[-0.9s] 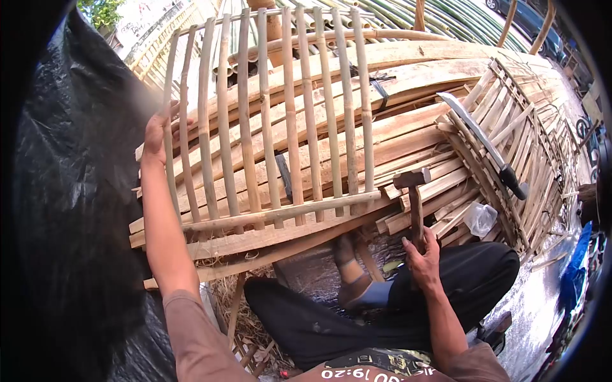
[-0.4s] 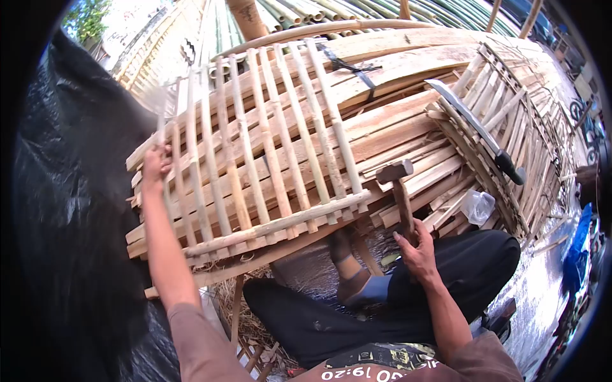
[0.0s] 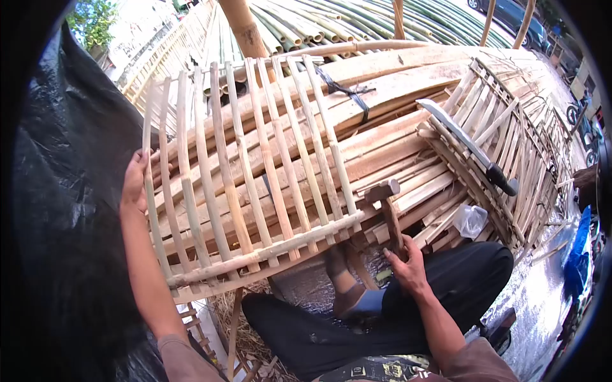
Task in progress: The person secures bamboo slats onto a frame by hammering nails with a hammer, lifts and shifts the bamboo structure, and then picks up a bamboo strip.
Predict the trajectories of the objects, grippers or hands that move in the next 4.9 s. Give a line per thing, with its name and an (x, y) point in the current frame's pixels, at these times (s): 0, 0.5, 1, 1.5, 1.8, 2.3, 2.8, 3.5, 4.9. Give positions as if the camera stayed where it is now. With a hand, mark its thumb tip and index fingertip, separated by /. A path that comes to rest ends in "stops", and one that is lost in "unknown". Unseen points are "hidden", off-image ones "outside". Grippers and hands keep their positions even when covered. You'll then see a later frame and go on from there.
slatted bamboo panel: (245, 167) (161, 118) (122, 130) (225, 140) (262, 149) (258, 176) (258, 177) (260, 131) (288, 134)
hammer with wooden handle: (391, 220) (395, 218) (403, 218) (404, 217) (402, 219) (410, 218) (407, 217) (400, 218) (419, 136)
left hand: (146, 150)/(152, 151) (50, 94)/(62, 81) unknown
right hand: (386, 253)/(391, 238) (389, 253)/(395, 240) (396, 250)/(400, 241) (395, 249)/(403, 240) (392, 247)/(400, 239) (399, 243)/(406, 235) (396, 245)/(404, 237) (393, 249)/(400, 240) (482, 179)/(486, 159)

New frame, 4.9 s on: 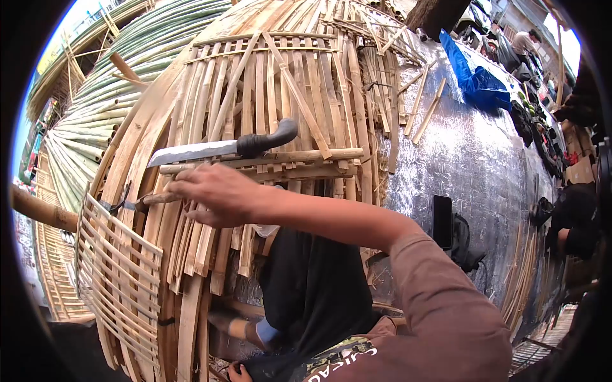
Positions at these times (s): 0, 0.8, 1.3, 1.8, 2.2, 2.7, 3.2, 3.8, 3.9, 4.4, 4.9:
hammer with wooden handle: (164, 198) (132, 200) stops
short flat bamboo strip: hidden hidden hidden hidden hidden (388, 86) (384, 88) (384, 88) (384, 88) (383, 86) (381, 76)
left hand: (240, 366)/(234, 363) (242, 374)/(237, 372) (243, 375)/(239, 373) (245, 372)/(240, 370) (248, 372)/(241, 370) (248, 371)/(243, 369) stops
right hand: (191, 211)/(179, 188) (390, 139)/(393, 130) (394, 135)/(397, 135) (396, 130)/(395, 123) (380, 132)/(389, 130) (406, 117)/(404, 119) (375, 123)/(375, 106) (379, 122)/(388, 105) (375, 125)/(383, 120) (384, 117)/(392, 111) (397, 96)/(401, 94)

